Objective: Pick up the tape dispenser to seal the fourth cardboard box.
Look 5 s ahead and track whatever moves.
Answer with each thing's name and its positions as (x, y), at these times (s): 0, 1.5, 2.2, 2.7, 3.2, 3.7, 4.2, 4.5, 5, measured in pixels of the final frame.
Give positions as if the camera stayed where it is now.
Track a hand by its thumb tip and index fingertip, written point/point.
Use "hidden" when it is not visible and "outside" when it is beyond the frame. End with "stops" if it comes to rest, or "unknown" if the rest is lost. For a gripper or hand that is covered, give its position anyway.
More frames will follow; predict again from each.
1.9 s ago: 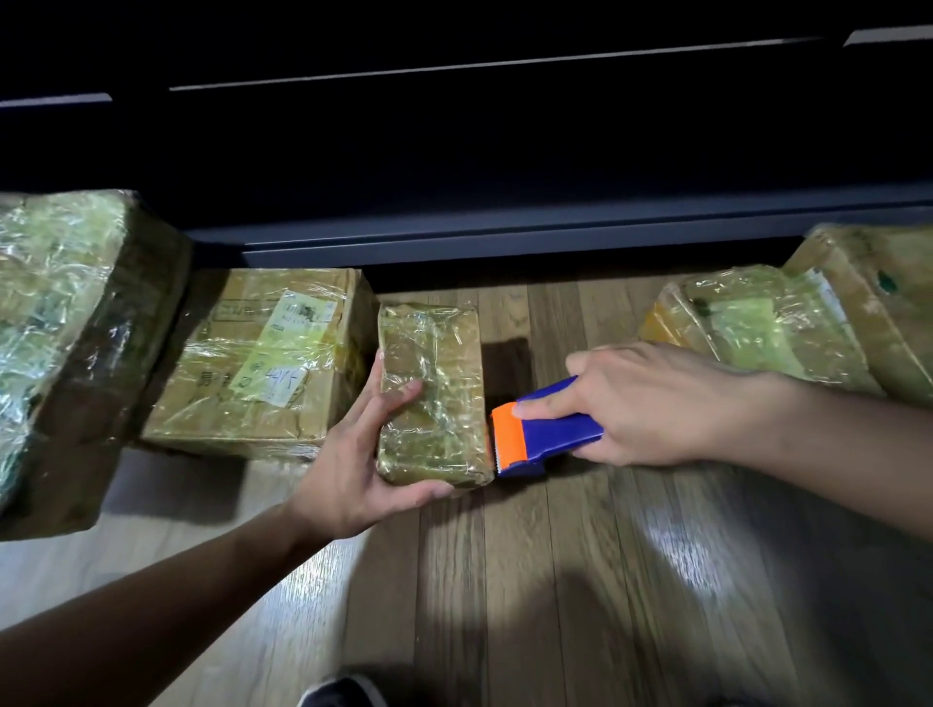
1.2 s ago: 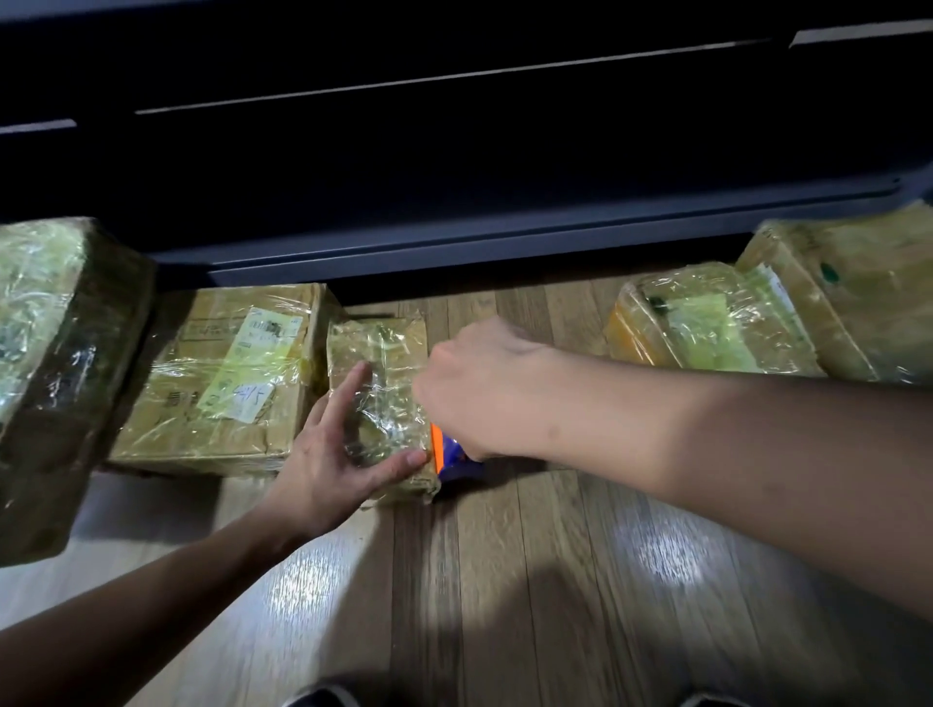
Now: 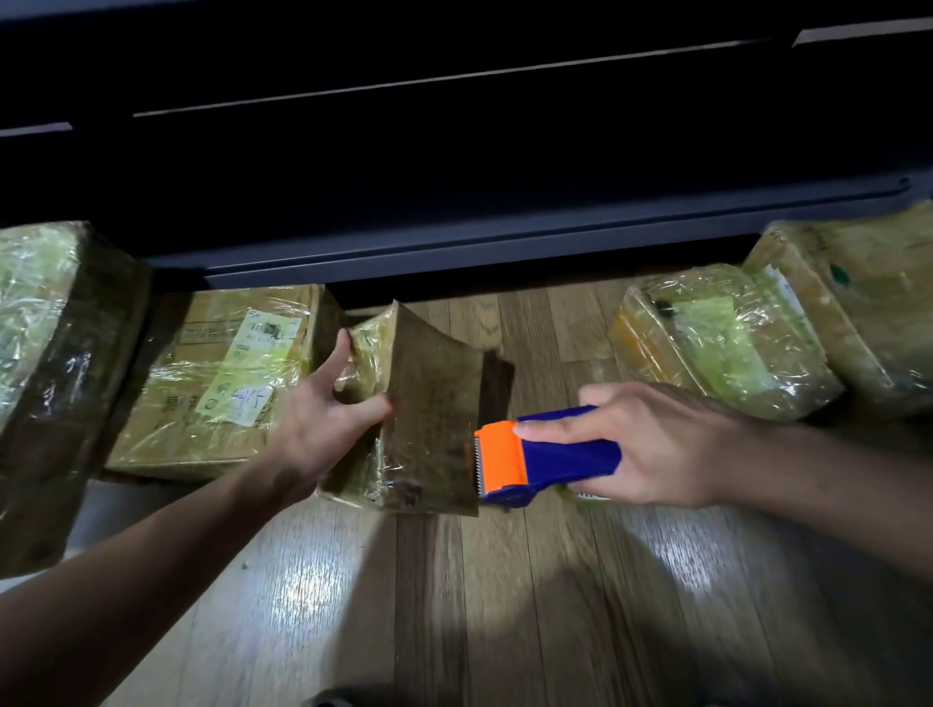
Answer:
blue and orange tape dispenser: (557, 453) (555, 429) (475, 450) (557, 453) (460, 477) (532, 469) (617, 416) (621, 413) (594, 456)
small taped cardboard box with barcode label: (408, 414) (446, 414) (405, 428) (394, 422) (394, 424) (427, 404) (452, 423) (459, 424) (467, 412)
left hand: (403, 401)/(342, 330) (371, 418)/(397, 420) (467, 360)/(423, 313) (440, 373)/(407, 323) (447, 369)/(402, 322) (433, 335)/(407, 312) (440, 411)/(384, 357) (518, 515)/(460, 397) (557, 468)/(470, 380)
right hand: (560, 484)/(504, 412) (559, 444)/(506, 390) (473, 447)/(413, 398) (552, 482)/(497, 405) (479, 451)/(453, 435) (557, 474)/(540, 449) (576, 425)/(545, 384) (596, 400)/(584, 386) (589, 463)/(580, 453)

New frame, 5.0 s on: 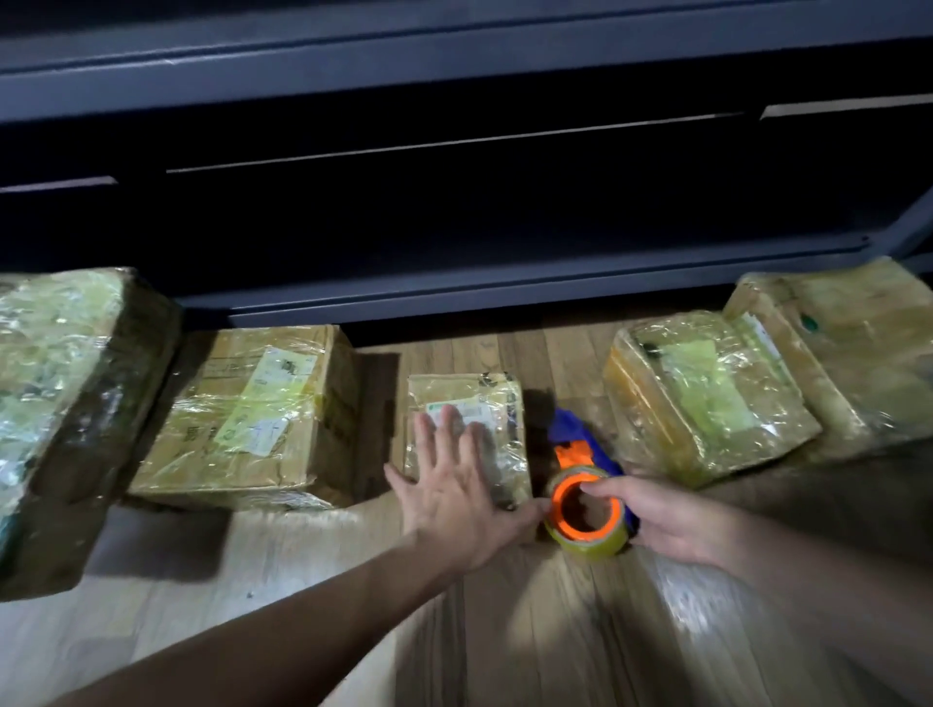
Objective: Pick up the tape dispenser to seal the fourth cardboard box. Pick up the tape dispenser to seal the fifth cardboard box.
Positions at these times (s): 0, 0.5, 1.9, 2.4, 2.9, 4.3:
blue and orange tape dispenser: (586, 488) (567, 497) (575, 508) stops
small taped cardboard box with barcode label: (466, 445) (442, 395) (194, 377) stops
small taped cardboard box with orange tape stripe: (707, 396) (707, 396) (543, 339) (434, 373) (440, 362) (444, 428)
left hand: (550, 498)/(469, 415) (513, 426)/(456, 344) (445, 320)/(460, 331) (394, 328)/(434, 334) (404, 330)/(392, 313) (411, 385)/(432, 392)
right hand: (581, 496)/(573, 487) (555, 502)/(577, 495) (543, 311)/(587, 238) (482, 292)/(442, 339) (447, 325)/(457, 349) (477, 377)/(490, 382)

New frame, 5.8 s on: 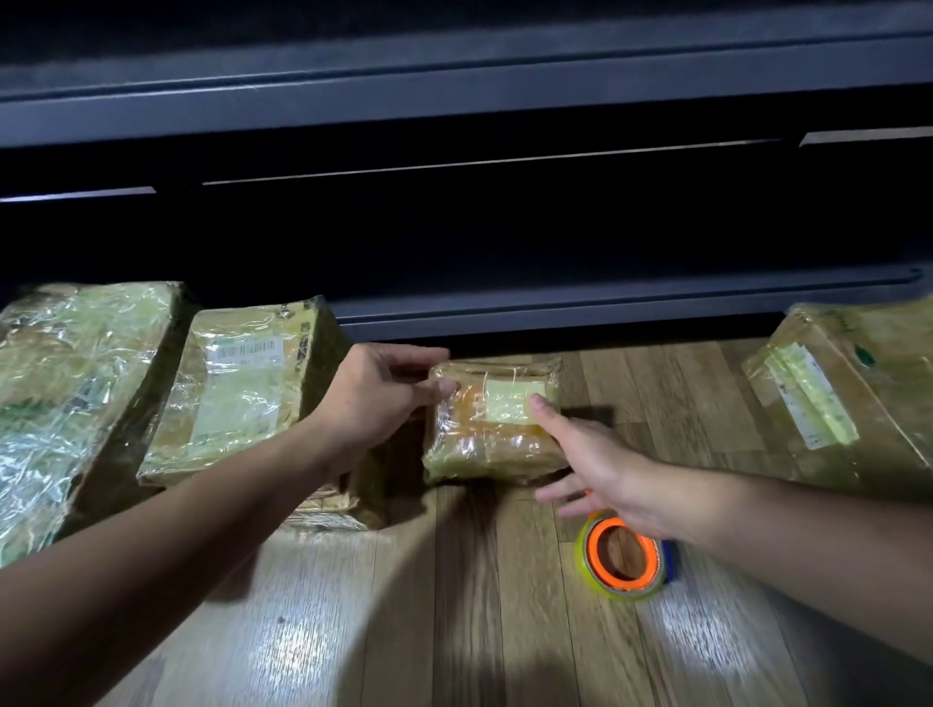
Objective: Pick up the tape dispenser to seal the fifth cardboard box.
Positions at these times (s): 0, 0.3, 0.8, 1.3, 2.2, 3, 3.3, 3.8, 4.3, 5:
blue and orange tape dispenser: (622, 547) (622, 547) (622, 547) (622, 547) (622, 547) (622, 547) (622, 547) (616, 528) (636, 485) (653, 389)
small taped cardboard box with orange tape stripe: (494, 421) (485, 420) (486, 437) (489, 470) (482, 468) (486, 428) (505, 416) (469, 474) (470, 516) (477, 418)
left hand: (458, 390)/(453, 358) (442, 401)/(438, 350) (460, 482)/(426, 377) (456, 473)/(453, 412) (451, 386)/(443, 359) (478, 458)/(449, 356) (517, 477)/(473, 353) (510, 402)/(465, 345) (497, 402)/(502, 438) (490, 474)/(537, 426)
right hand: (528, 392)/(548, 410) (512, 364)/(538, 362) (497, 441)/(520, 411) (518, 405)/(509, 418) (516, 351)/(491, 380) (504, 359)/(500, 376) (538, 348)/(531, 372) (608, 560)/(634, 540) (642, 510)/(635, 493) (676, 413)/(651, 382)

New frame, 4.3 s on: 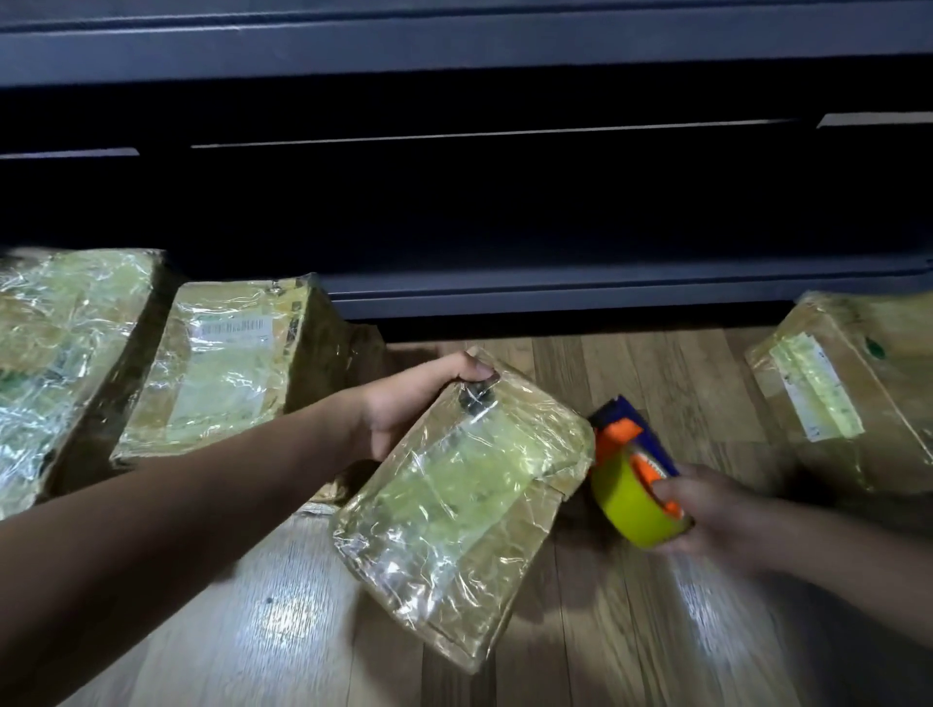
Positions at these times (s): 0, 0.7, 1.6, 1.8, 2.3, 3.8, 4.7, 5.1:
blue and orange tape dispenser: (636, 474) (659, 376) (604, 406) (614, 392) (624, 362) (641, 384) (625, 395) (606, 391)
small taped cardboard box with orange tape stripe: (466, 503) (475, 402) (502, 414) (502, 412) (503, 411) (505, 420) stops
left hand: (498, 387)/(501, 423) (487, 460)/(537, 412) (481, 451)/(455, 369) (485, 447)/(447, 361) (468, 468)/(447, 405) (540, 380)/(491, 380) (484, 358)/(448, 388) (463, 420)/(445, 425)
right hand: (640, 499)/(634, 482) (681, 402)/(657, 370) (625, 404)/(582, 350) (636, 392)/(600, 335) (643, 361)/(618, 301) (664, 389)/(640, 328) (642, 397)/(620, 335) (626, 392)/(601, 333)

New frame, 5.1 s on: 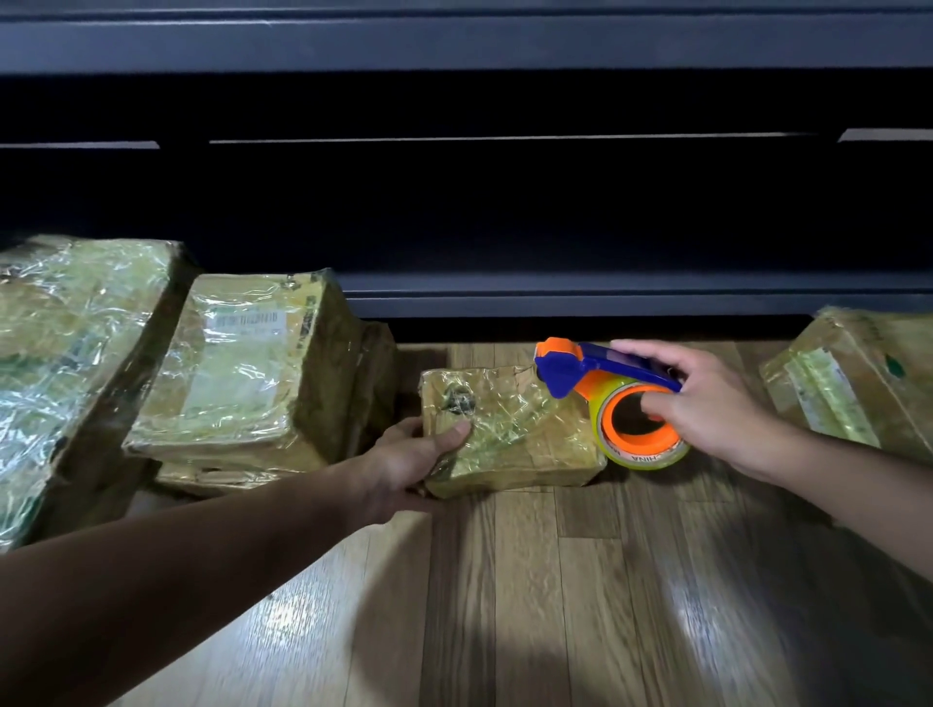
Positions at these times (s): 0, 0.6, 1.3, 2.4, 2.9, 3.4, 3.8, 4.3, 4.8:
blue and orange tape dispenser: (620, 399) (613, 408) (610, 352) (597, 357) (605, 350) (558, 365) (544, 381) (547, 406) (555, 419)
small taped cardboard box with orange tape stripe: (510, 429) (516, 430) (541, 466) (521, 451) (527, 453) (515, 447) (508, 453) (504, 460) (503, 462)
left hand: (471, 423)/(453, 427) (481, 423)/(457, 422) (492, 450)/(464, 445) (511, 518)/(544, 483) (524, 492)/(525, 398) (532, 446)/(477, 350) (516, 438)/(509, 405) (517, 435)/(510, 409) (517, 436)/(509, 401)
right hand: (639, 401)/(615, 340) (635, 410)/(603, 348) (627, 349)/(609, 294) (613, 356)/(597, 303) (619, 344)/(607, 294) (561, 351)/(553, 298) (548, 364)/(533, 312) (559, 400)/(539, 336) (557, 427)/(553, 357)

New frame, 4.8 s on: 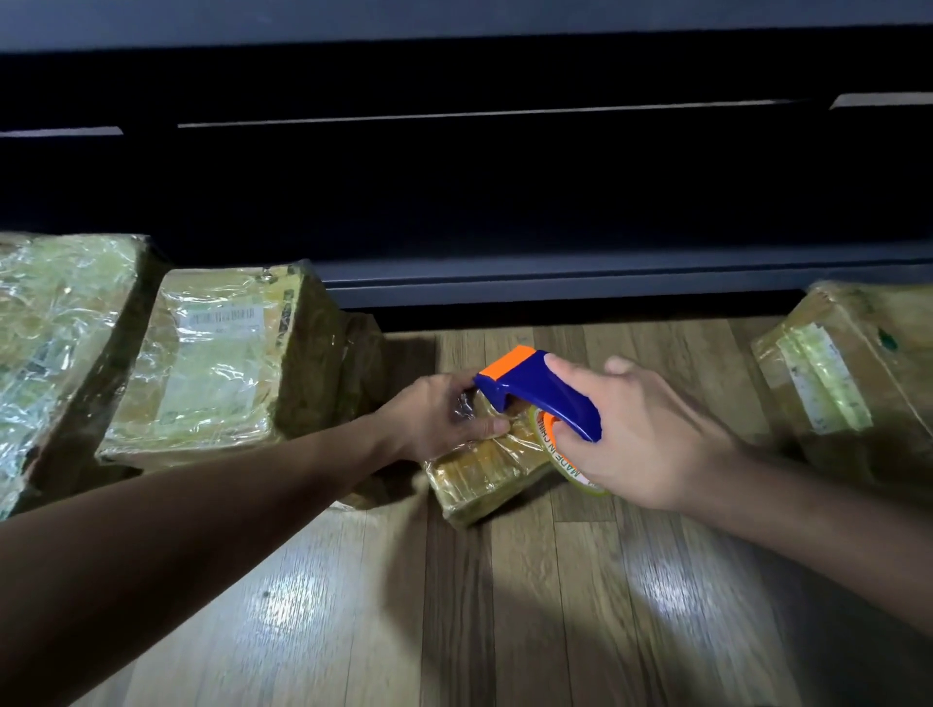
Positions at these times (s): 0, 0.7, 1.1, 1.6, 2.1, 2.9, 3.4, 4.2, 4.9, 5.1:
blue and orange tape dispenser: (547, 408) (582, 479) (549, 382) (545, 373) (605, 392) (574, 388) (593, 378) (646, 427) (503, 402) (486, 406)
small taped cardboard box with orange tape stripe: (496, 452) (508, 454) (487, 424) (479, 416) (469, 406) (470, 406) (490, 413) (474, 433) (474, 474) (481, 475)
left hand: (509, 425)/(501, 389) (540, 519)/(527, 368) (510, 426)/(459, 326) (497, 407)/(448, 319) (483, 404)/(433, 330) (510, 439)/(448, 330) (516, 427)/(472, 331) (499, 453)/(429, 351) (470, 469)/(461, 381) (526, 502)/(455, 364)
right hand: (550, 416)/(543, 344) (567, 521)/(588, 401) (559, 421)/(538, 342) (559, 419)/(534, 337) (618, 439)/(590, 360) (583, 405)/(548, 348) (603, 402)/(566, 339) (651, 460)/(607, 387) (533, 405)/(478, 382) (510, 405)/(482, 386)

